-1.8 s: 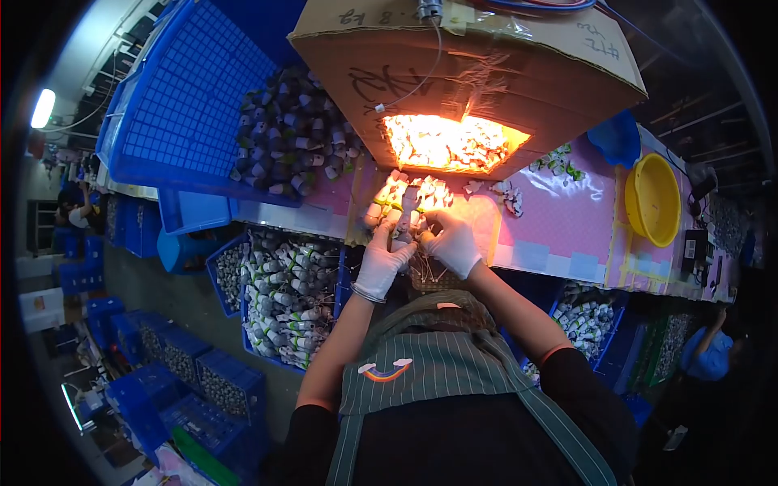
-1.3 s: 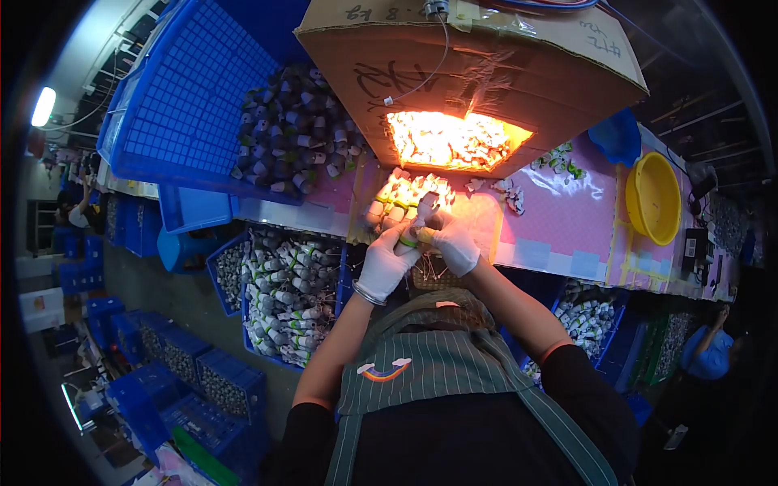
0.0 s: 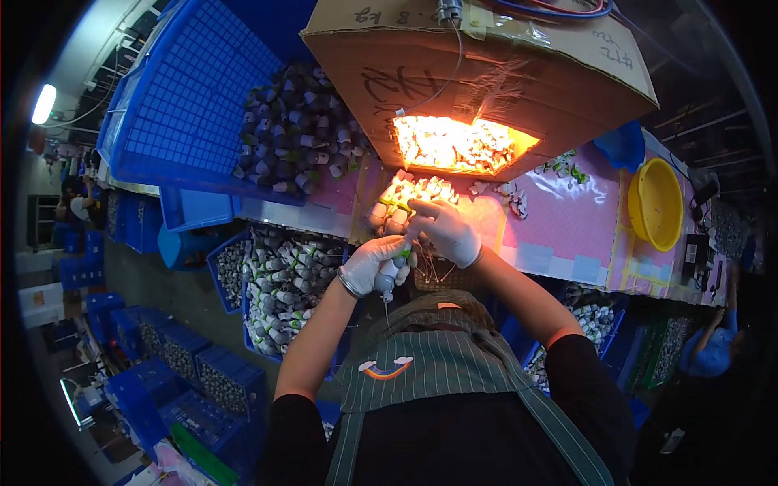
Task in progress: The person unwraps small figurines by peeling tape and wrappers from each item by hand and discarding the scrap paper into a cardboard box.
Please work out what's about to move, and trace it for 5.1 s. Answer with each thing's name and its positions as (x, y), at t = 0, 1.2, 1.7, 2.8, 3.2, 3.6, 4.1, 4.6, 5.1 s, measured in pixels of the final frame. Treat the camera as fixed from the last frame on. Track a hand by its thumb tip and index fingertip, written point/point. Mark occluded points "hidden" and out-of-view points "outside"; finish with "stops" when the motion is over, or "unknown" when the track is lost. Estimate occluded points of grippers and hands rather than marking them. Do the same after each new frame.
gray and white figurine with green band: (393, 265) (459, 226) hidden hidden hidden hidden hidden hidden hidden
gray and white figurine with green band: hidden hidden (363, 233) (395, 232) (399, 230) (403, 238) (410, 236) stops
left hand: (402, 238)/(416, 248) (326, 165)/(320, 161) (360, 207)/(369, 207) (404, 242)/(400, 221) (406, 240)/(404, 217) (418, 243)/(412, 231) (420, 246)/(413, 223) (421, 255)/(417, 232) (420, 243)/(421, 240)
right hand: (419, 239)/(409, 233) (448, 225)/(450, 214) (405, 199)/(396, 195) (416, 226)/(409, 237) (419, 225)/(410, 231) (421, 226)/(416, 219) (425, 229)/(419, 220) (417, 238)/(416, 232) (479, 194)/(478, 189)

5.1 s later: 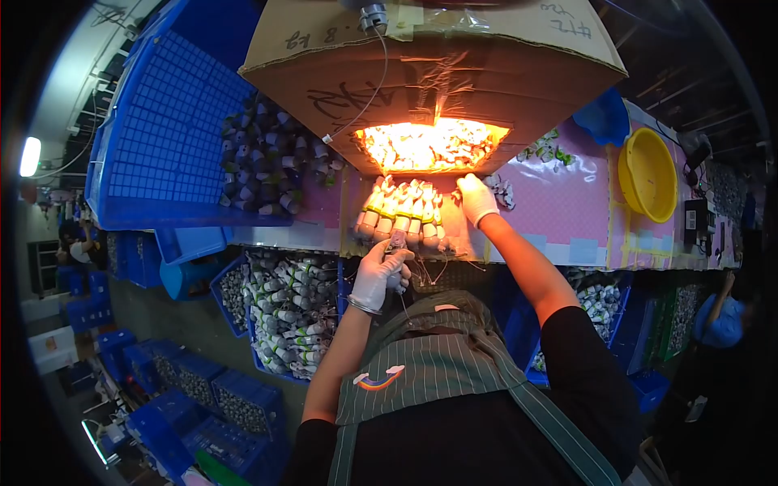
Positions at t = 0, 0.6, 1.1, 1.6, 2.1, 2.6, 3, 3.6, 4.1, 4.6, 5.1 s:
gray and white figurine with green band: (395, 249) (405, 243) (409, 245) (420, 228) (426, 223) (417, 221) (386, 237) (391, 250) (384, 256) (383, 268) (445, 223)
small gray and white figurine head: (461, 192) (419, 222) (422, 221) (425, 202) (428, 201) (420, 190) (391, 206) (403, 220) hidden hidden hidden
left hand: (402, 251)/(404, 247) (413, 248)/(406, 235) (415, 252)/(413, 244) (424, 245)/(421, 238) (428, 239)/(425, 240) (428, 230)/(420, 216) (398, 251)/(389, 234) (403, 263)/(392, 238) (387, 262)/(380, 250) (397, 249)/(407, 254) (449, 215)/(435, 209)
right hand: (462, 191)/(460, 186) (415, 222)/(413, 219) (416, 227)/(415, 218) (464, 197)/(463, 195) (527, 161)/(527, 160) (427, 224)/(426, 217) (404, 239)/(402, 225) (390, 249)/(389, 237) (399, 242)/(399, 256) (411, 241)/(400, 234) (451, 222)/(447, 217)

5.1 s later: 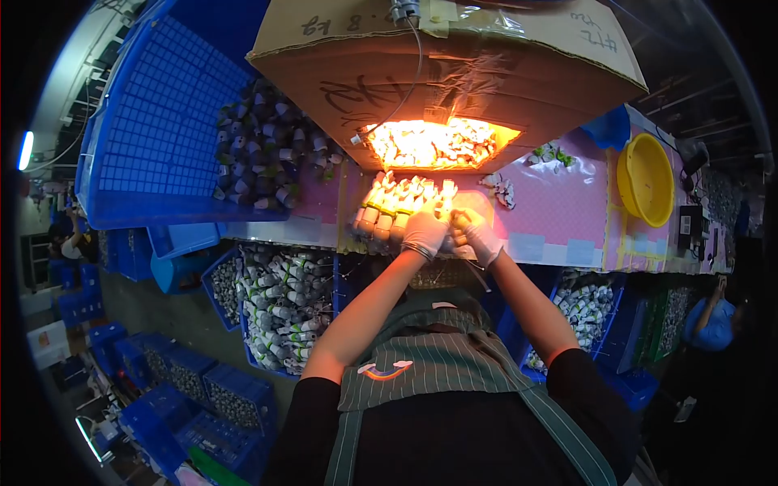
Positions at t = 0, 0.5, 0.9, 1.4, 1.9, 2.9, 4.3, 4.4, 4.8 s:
gray and white figurine with green band: (447, 222) (451, 225) (464, 223) (457, 231) stops
gray and white figurine with green band: hidden hidden hidden (345, 224) (320, 203) hidden hidden hidden hidden
gray and white figurine with green band: hidden hidden hidden hidden hidden (308, 215) (368, 251) stops
left hand: (451, 214)/(437, 207) (308, 191)/(299, 188) (294, 185)/(282, 188) (344, 223)/(344, 208) (330, 204)/(325, 197) (318, 220)/(313, 211) (379, 260)/(370, 245) (379, 255)/(365, 238) (384, 258)/(369, 240)
right hand: (453, 221)/(449, 216) (448, 216)/(452, 210) (458, 213)/(461, 206) (399, 215)/(395, 212) (410, 222)/(406, 221) (337, 197)/(336, 191) (382, 233)/(376, 235) (386, 242)/(384, 249) (390, 235)/(389, 239)

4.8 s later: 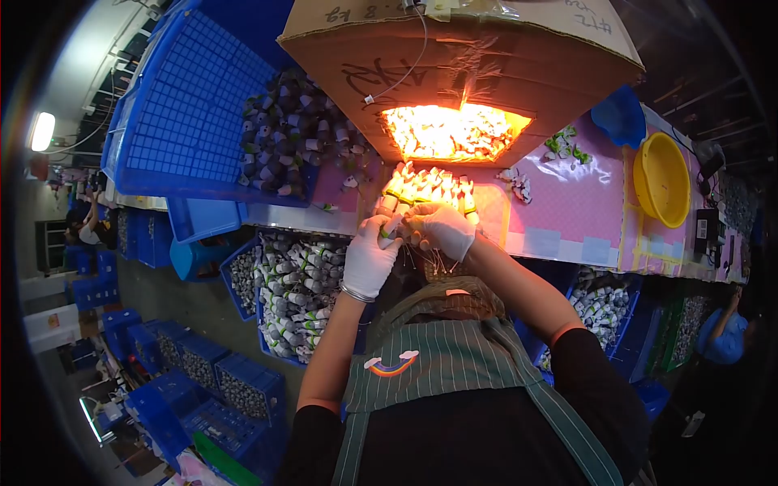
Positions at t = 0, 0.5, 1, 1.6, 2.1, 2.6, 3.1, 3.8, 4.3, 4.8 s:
gray and white figurine with green band: (389, 230) (391, 233) (416, 232) (432, 230) (440, 228) (442, 219) (455, 211) (451, 205) (452, 212) (432, 232)
small gray and white figurine head: hidden hidden hidden (503, 179) (458, 211) (452, 195) (459, 187) (450, 181) (458, 183) (446, 214)
left hand: (400, 241)/(386, 222) (403, 233)/(396, 225) (424, 236)/(424, 235) (439, 233)/(438, 229) (444, 236)/(441, 229) (444, 231)/(444, 224) (458, 226)/(453, 225) (453, 223)/(450, 217) (454, 232)/(445, 206) (435, 244)/(427, 232)
right hand: (407, 217)/(405, 222) (400, 214)/(398, 206) (450, 215)/(448, 215) (501, 178)/(512, 177) (452, 220)/(451, 208) (446, 208)/(443, 199) (487, 190)/(484, 189) (518, 179)/(517, 176) (457, 212)/(452, 205) (439, 217)/(435, 227)

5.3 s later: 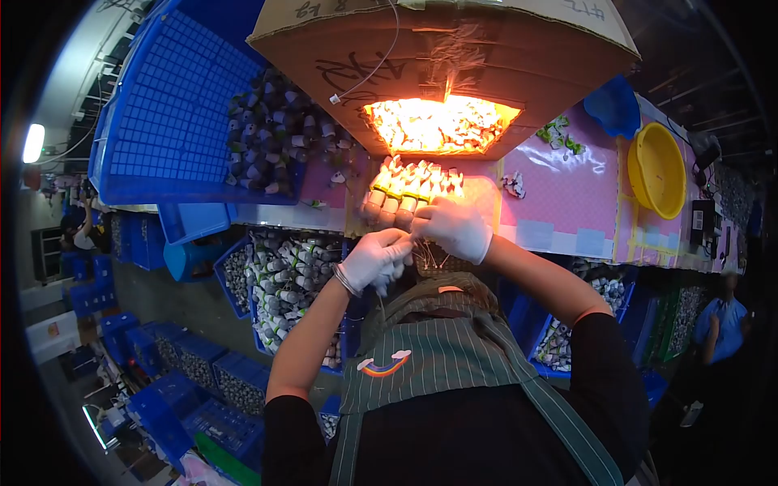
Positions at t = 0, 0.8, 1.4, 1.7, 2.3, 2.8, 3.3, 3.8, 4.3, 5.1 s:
gray and white figurine with green band: (391, 261) (466, 189) (459, 205) (462, 211) (462, 211) (462, 211) hidden hidden hidden hidden
gray and white figurine with green band: hidden hidden (319, 198) (364, 228) (379, 224) (381, 222) (385, 221) (393, 227) (416, 227) (438, 228)
small gray and white figurine head: hidden hidden hidden hidden hidden hidden hidden hidden (514, 183) (460, 202)
left hand: (410, 243)/(407, 243) (349, 173)/(343, 170) (332, 191)/(323, 191) (362, 220)/(366, 209) (388, 234)/(374, 212) (390, 229)/(382, 206) (388, 236)/(380, 213) (404, 238)/(394, 216) (425, 234)/(421, 223) (446, 235)/(444, 229)
right hand: (428, 231)/(421, 232) (460, 168)/(459, 181) (454, 189)/(451, 188) (392, 193)/(386, 198) (394, 207)/(387, 213) (399, 212)/(397, 225) (397, 221)/(395, 222) (403, 215)/(398, 207) (520, 179)/(518, 178) (450, 212)/(449, 203)

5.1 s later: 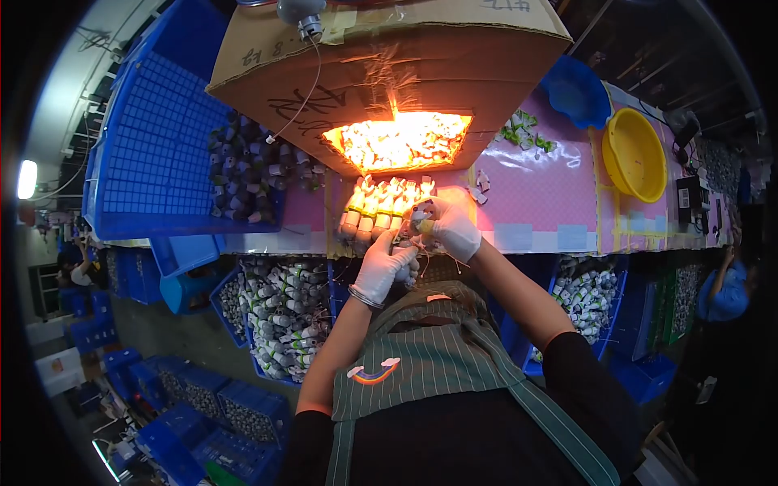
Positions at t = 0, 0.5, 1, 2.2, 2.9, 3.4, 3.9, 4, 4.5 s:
gray and white figurine with green band: (406, 241) (408, 229) (399, 232) (392, 230) (391, 247) (376, 262) (402, 251) (406, 237) (439, 219)
small gray and white figurine head: (424, 214) (421, 204) (405, 206) (396, 195) (405, 223) (406, 220) (407, 217) hidden hidden
left hand: (413, 247)/(412, 241) (413, 246)/(400, 222) (410, 245)/(405, 239) (406, 241)/(397, 225) (399, 256)/(390, 245) (386, 260)/(384, 253) (406, 243)/(410, 248) (401, 240)/(395, 230) (303, 174)/(298, 174)
right hand: (415, 225)/(414, 216) (416, 219)/(417, 209) (514, 132)/(514, 119) (415, 221)/(410, 212) (389, 243)/(394, 235) (396, 250)/(398, 246) (403, 223)/(407, 231) (414, 205)/(416, 216) (430, 196)/(429, 194)

